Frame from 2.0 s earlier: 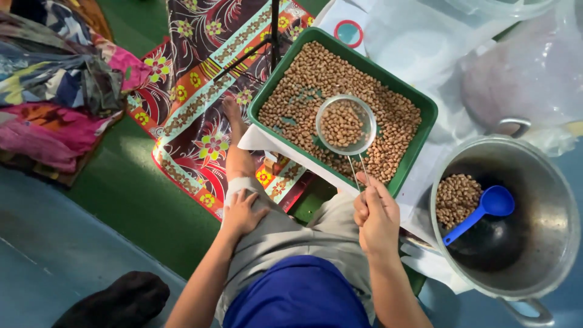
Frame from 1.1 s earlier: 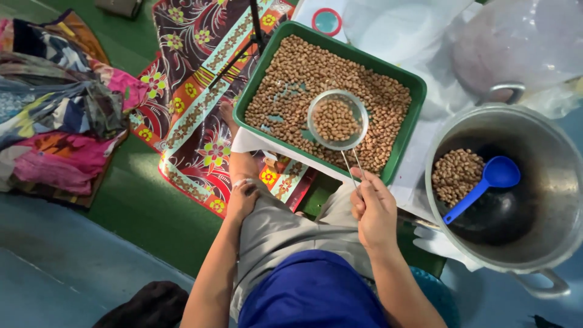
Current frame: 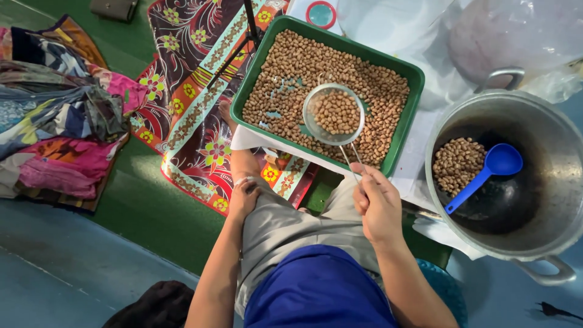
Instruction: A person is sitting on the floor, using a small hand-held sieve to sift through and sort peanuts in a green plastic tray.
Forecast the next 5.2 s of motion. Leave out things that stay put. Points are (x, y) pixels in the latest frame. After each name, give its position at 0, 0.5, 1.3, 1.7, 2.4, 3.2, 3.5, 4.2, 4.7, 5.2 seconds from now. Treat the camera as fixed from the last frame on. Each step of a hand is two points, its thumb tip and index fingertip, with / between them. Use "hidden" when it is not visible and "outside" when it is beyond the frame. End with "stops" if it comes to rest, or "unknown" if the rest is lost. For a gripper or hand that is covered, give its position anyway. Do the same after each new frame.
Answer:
small metal sieve with wire handle: (334, 117) (343, 114) (346, 115) (345, 114) (339, 114) (343, 116) (344, 115) (334, 117) (335, 117) (339, 115)

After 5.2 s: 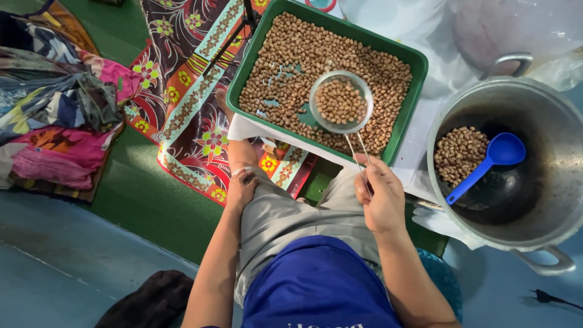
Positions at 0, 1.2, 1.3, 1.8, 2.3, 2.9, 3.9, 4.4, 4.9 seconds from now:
small metal sieve with wire handle: (342, 104) (346, 102) (351, 104) (338, 105) (341, 105) (326, 108) (332, 107) (340, 107) (346, 104)
right hand: (370, 168)/(356, 155) (374, 164)/(361, 151) (374, 164)/(361, 151) (361, 166)/(349, 155) (362, 169)/(349, 159) (356, 169)/(344, 158) (359, 167)/(345, 157) (366, 166)/(350, 156) (367, 165)/(352, 155)

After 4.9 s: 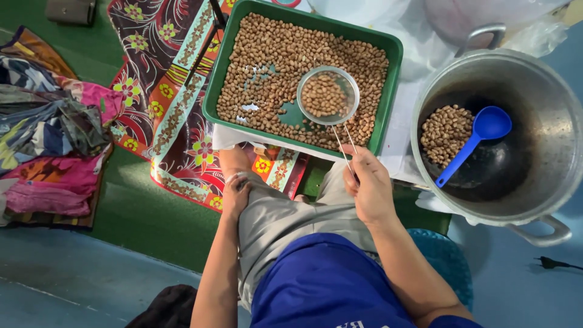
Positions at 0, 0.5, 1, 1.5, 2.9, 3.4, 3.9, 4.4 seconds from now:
small metal sieve with wire handle: (329, 97) (323, 101) (321, 102) (319, 103) (311, 104) (323, 97) (321, 96) (328, 94)

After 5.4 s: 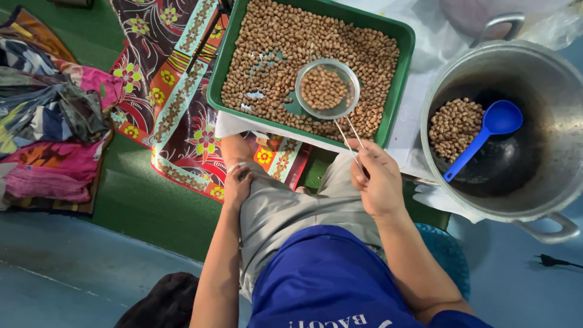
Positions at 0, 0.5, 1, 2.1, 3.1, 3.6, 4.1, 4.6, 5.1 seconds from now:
left hand: (254, 174)/(249, 168) (255, 174)/(249, 168) (255, 174)/(250, 168) (181, 77)/(158, 49) outside outside outside outside outside
right hand: (362, 151)/(348, 141) (361, 152)/(347, 142) (359, 152)/(345, 142) (357, 154)/(350, 141) (358, 195)/(377, 177) (351, 188)/(371, 170) stops

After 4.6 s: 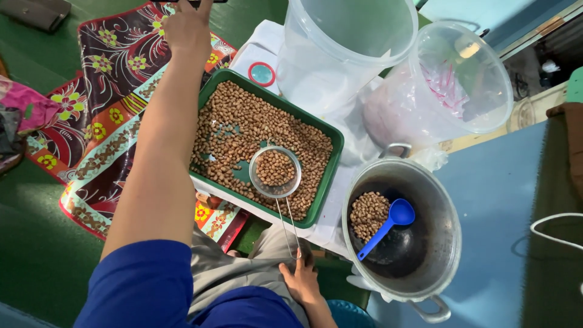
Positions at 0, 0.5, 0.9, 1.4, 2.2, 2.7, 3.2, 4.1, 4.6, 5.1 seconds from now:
small metal sieve with wire handle: (275, 173) (275, 173) (275, 173) (275, 173) (275, 173) (275, 173) (275, 173) (264, 176) (259, 168) (275, 165)
left hand: (190, 33)/outside (189, 38)/outside (187, 37)/outside (188, 33)/outside (182, 42)/outside (179, 50)/outside (271, 215)/(256, 217) outside/(288, 308) (221, 254)/(213, 243) (246, 247)/(246, 240)
right hand: (281, 267)/(300, 250) (281, 266)/(300, 249) (281, 265)/(300, 249) (281, 266)/(299, 249) (282, 261)/(301, 243) (285, 259)/(303, 240) (299, 264)/(294, 248) (307, 214)/(300, 199) stops

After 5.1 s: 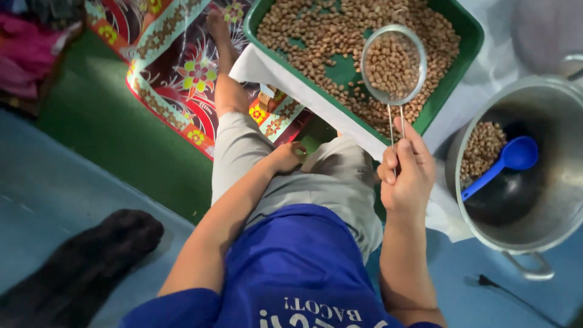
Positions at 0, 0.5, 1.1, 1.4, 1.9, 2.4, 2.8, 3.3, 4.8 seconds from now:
small metal sieve with wire handle: (394, 67) (412, 68) (417, 76) (418, 75) (429, 69) (450, 44) (429, 2) (461, 30) (376, 44)
left hand: (306, 161)/(305, 154) (303, 159)/(299, 153) (301, 161)/(300, 155) (301, 161)/(301, 156) (300, 161)/(299, 156) (299, 159)/(297, 155) (299, 158)/(295, 152) (298, 158)/(294, 151) (294, 158)/(293, 154)
right hand: (403, 142)/(400, 120) (405, 139)/(404, 116) (403, 137)/(395, 119) (405, 138)/(394, 121) (410, 136)/(394, 122) (419, 125)/(402, 113) (409, 84)/(395, 71) (436, 108)/(425, 94) (384, 106)/(373, 87)

